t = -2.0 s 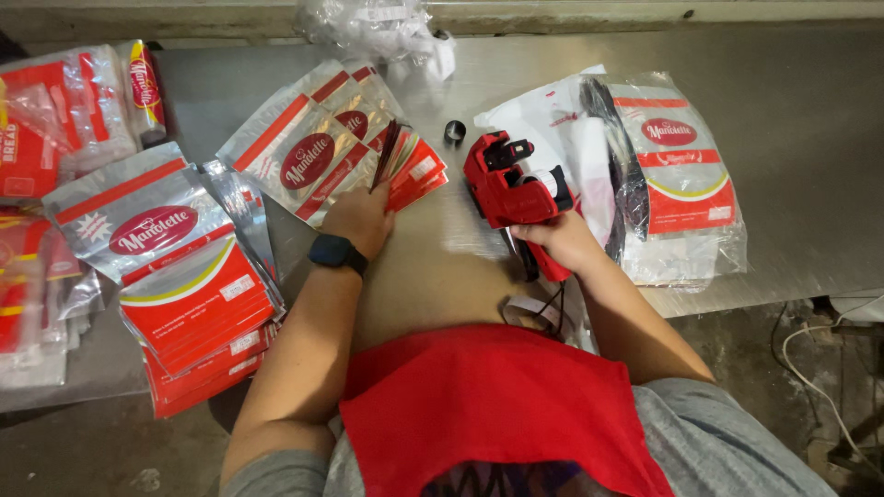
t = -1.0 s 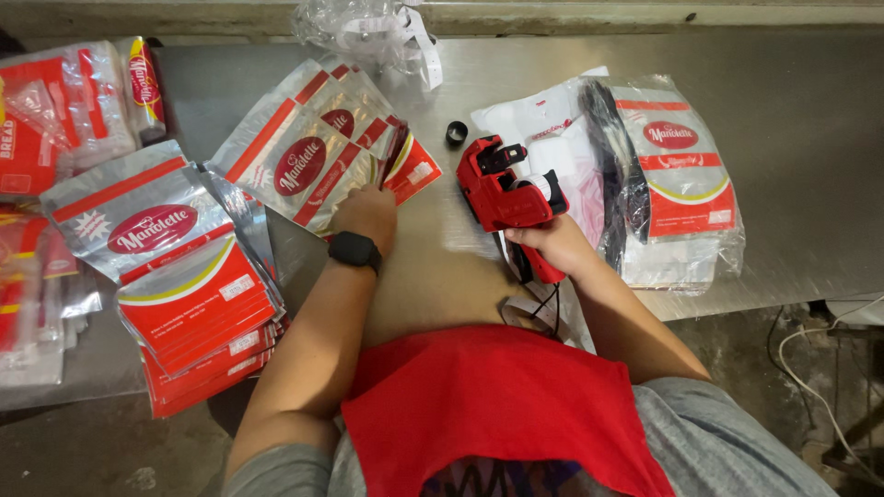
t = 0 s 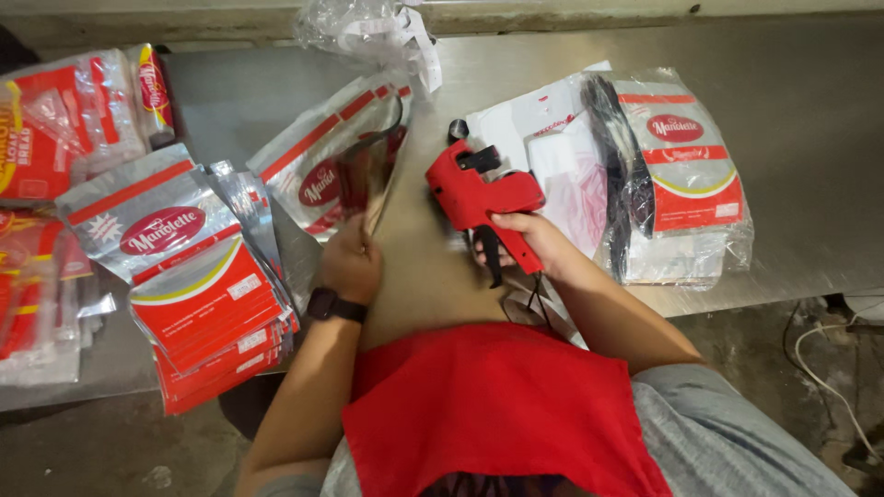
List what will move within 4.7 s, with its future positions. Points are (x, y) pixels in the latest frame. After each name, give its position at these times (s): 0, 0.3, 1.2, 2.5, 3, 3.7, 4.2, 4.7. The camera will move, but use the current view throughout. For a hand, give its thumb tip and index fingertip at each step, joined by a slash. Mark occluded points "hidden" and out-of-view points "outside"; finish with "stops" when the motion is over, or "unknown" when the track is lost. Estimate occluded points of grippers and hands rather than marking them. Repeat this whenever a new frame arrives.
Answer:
red price label gun: (481, 196) (436, 157) (391, 133) stops
small stack of silver and red Manolette pouches: (336, 163) (323, 168) (339, 235) (163, 279) (200, 279) hidden hidden hidden
thick stack of silver and red Manolette pouches: (186, 269) (186, 269) (186, 269) (186, 269) (207, 273) (317, 255) (327, 262) (329, 240)
white Manolette plastic carrier bag: (550, 159) (550, 159) (550, 159) (550, 159) (550, 159) (550, 159) (527, 174) (486, 156)
left hand: (367, 234)/(365, 212) (308, 241)/(263, 202) (324, 310)/(331, 284) (190, 290)/(86, 278) (177, 284)/(148, 282) (299, 253)/(249, 259) (310, 269)/(220, 260) (445, 281)/(422, 233)
right hand: (498, 216)/(480, 225) (462, 172)/(455, 206) (461, 209)/(426, 228) (601, 232)/(572, 206) (489, 206)/(464, 185) (357, 257)/(381, 233) (534, 202)/(542, 192) (453, 194)/(437, 194)

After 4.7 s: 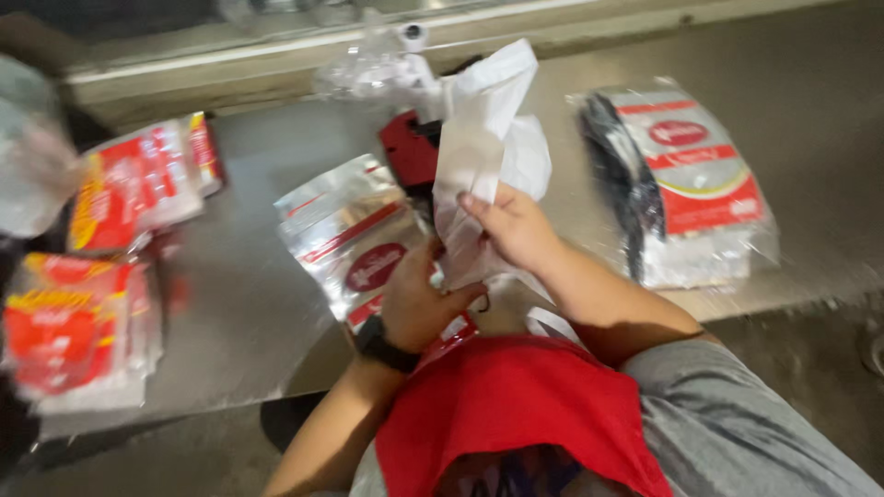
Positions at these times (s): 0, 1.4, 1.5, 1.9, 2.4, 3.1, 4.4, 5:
white Manolette plastic carrier bag: (486, 159) (377, 198) (381, 198) (408, 231) (432, 232) (434, 238) (362, 270) (381, 249)
left hand: (471, 282)/(444, 241) (386, 302)/(378, 290) (393, 305)/(388, 299) (398, 301)/(397, 290) (408, 297)/(406, 295) (412, 305)/(397, 297) (247, 321)/(275, 288) (330, 331)/(335, 295)
right hand: (469, 201)/(455, 203) (449, 233)/(457, 240) (456, 238)/(451, 239) (442, 252)/(436, 249) (442, 243)/(435, 240) (431, 288)/(431, 279) (451, 197)/(447, 176) (432, 214)/(404, 188)

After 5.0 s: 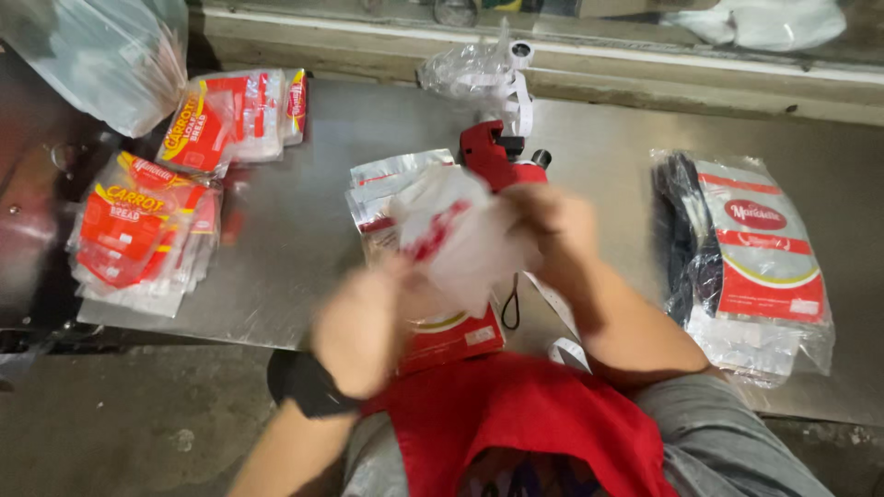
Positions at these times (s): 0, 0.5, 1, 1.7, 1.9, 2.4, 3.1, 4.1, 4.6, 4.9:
thick stack of silver and red Manolette pouches: (414, 262) (432, 262) (429, 260) (425, 270) (446, 255) (400, 300) (432, 278) (432, 302) (417, 277) (410, 266)
white Manolette plastic carrier bag: (456, 237) (182, 222) (286, 232) (286, 232) (265, 217) (286, 210) (390, 175) (393, 190) (363, 194) (381, 183)
left hand: (393, 295)/(408, 264) (227, 246)/(184, 253) (411, 264)/(394, 267) (383, 274)/(377, 275) (305, 247)/(302, 229) (298, 175)/(327, 120) (424, 210)/(445, 179) (460, 285)/(465, 269) (295, 277)/(293, 261) (310, 270)/(308, 267)
right hand: (512, 222)/(496, 189) (487, 251)/(498, 239) (462, 236)/(460, 235) (454, 261)/(452, 245) (479, 254)/(467, 242) (441, 292)/(417, 261) (456, 251)/(450, 227) (447, 255)/(433, 236) (441, 238)/(433, 219) (445, 222)/(433, 220)

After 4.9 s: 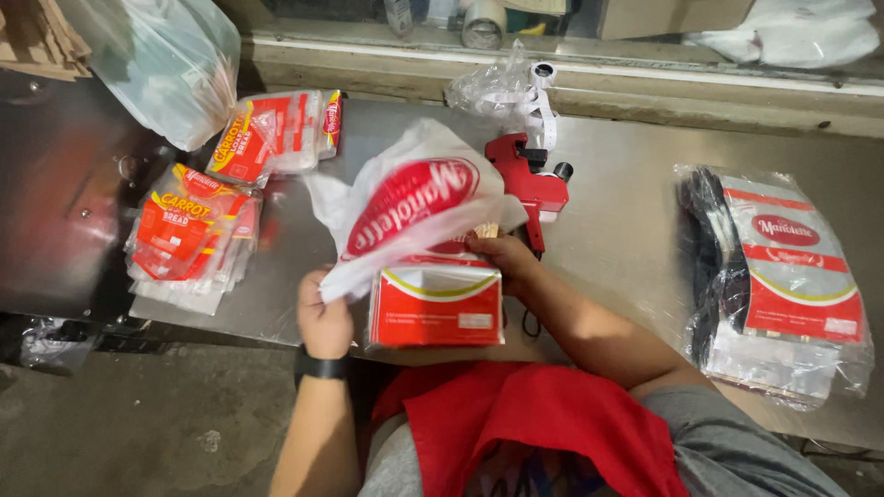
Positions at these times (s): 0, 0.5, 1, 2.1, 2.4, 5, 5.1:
thick stack of silver and red Manolette pouches: (437, 283) (450, 244) (427, 224) (377, 239) hidden hidden hidden
white Manolette plastic carrier bag: (412, 204) (442, 173) (442, 217) (396, 202) (370, 212) (410, 196) (410, 196)
stack of gold-edged red Manolette pouches: (790, 255) (790, 255) (790, 255) (790, 255) (790, 255) hidden (539, 192)
left hand: (344, 283)/(343, 280) (397, 305)/(390, 284) (420, 331)/(420, 310) (406, 315)/(374, 281) (427, 287)/(429, 262) (477, 423)/(507, 394) (487, 372)/(505, 339)
right hand: (470, 241)/(459, 239) (493, 217)/(474, 215) (472, 210)/(461, 203) (417, 277)/(410, 265) (569, 259)/(561, 239) unknown

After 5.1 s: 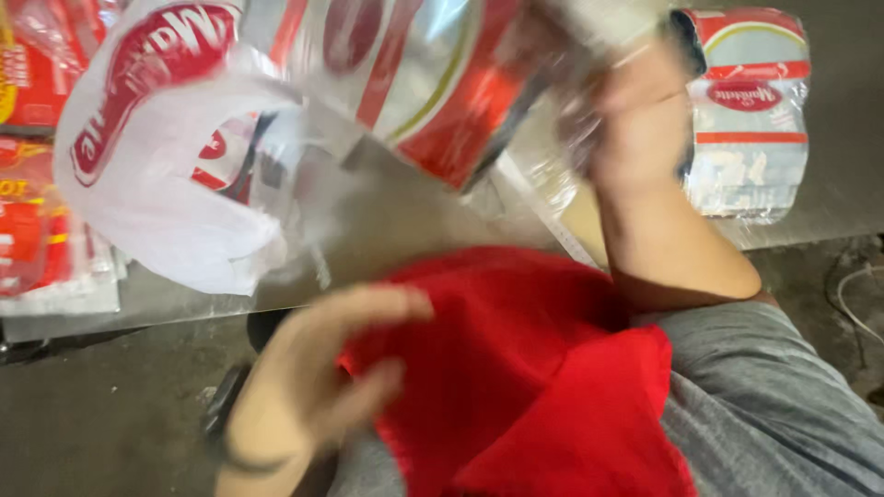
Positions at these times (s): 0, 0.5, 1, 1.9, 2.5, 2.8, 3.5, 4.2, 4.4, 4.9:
stack of gold-edged red Manolette pouches: (401, 69) (426, 132) (449, 159) (436, 196) (395, 217) (405, 221) (442, 119) (360, 122) stops
clear plastic wrapper: (456, 90) (432, 144) (452, 165) (429, 196) (344, 226) (257, 227) (43, 306) outside outside (341, 10)
left hand: (390, 368)/(402, 318) (356, 149)/(332, 115) (337, 150)/(326, 153) (340, 214)/(349, 221) (184, 273)/(213, 251) (75, 293)/(100, 263) (90, 313)/(112, 270) (317, 314)/(308, 268) (296, 306)/(286, 268) (284, 219)/(241, 186)
right hand: (605, 73)/(581, 38) (537, 200)/(521, 188) (519, 178)/(515, 177) (505, 178)/(506, 153) (478, 210)/(465, 173) (511, 201)/(505, 183) (506, 186)/(504, 164) outside outside (362, 83)/(346, 64)

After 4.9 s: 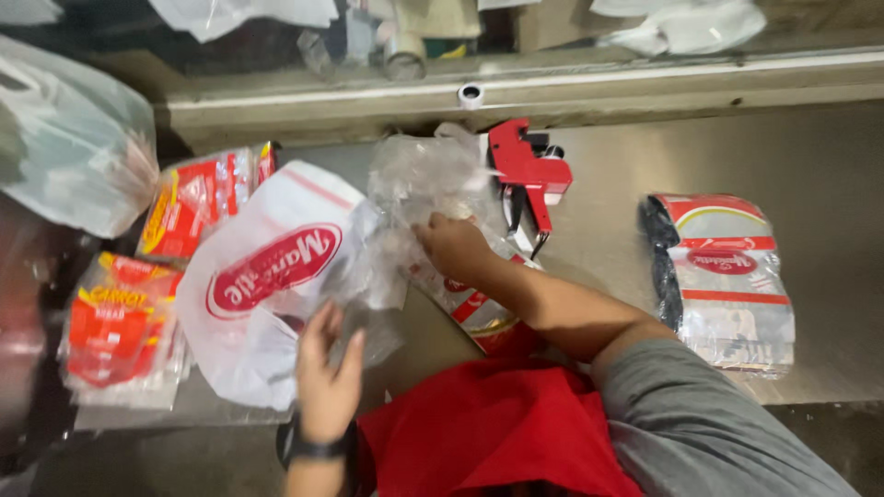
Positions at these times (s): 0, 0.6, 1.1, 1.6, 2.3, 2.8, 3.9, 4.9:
clear plastic wrapper: (421, 200) (438, 285) (449, 305) (402, 321) (427, 293) (398, 318) (392, 302) (424, 351)
left hand: (360, 338)/(335, 310) (394, 288)/(397, 252) (448, 326)/(445, 297) (453, 371)/(461, 342) (420, 349)/(439, 323) (441, 359)/(449, 349) (394, 363)/(371, 298) (400, 325)/(404, 308)
right hand: (428, 245)/(419, 232) (484, 293)/(479, 248) (469, 276)/(450, 251) (428, 349)/(393, 314) (447, 336)/(409, 302) (433, 331)/(425, 314) (437, 312)/(422, 302) (482, 337)/(460, 319)

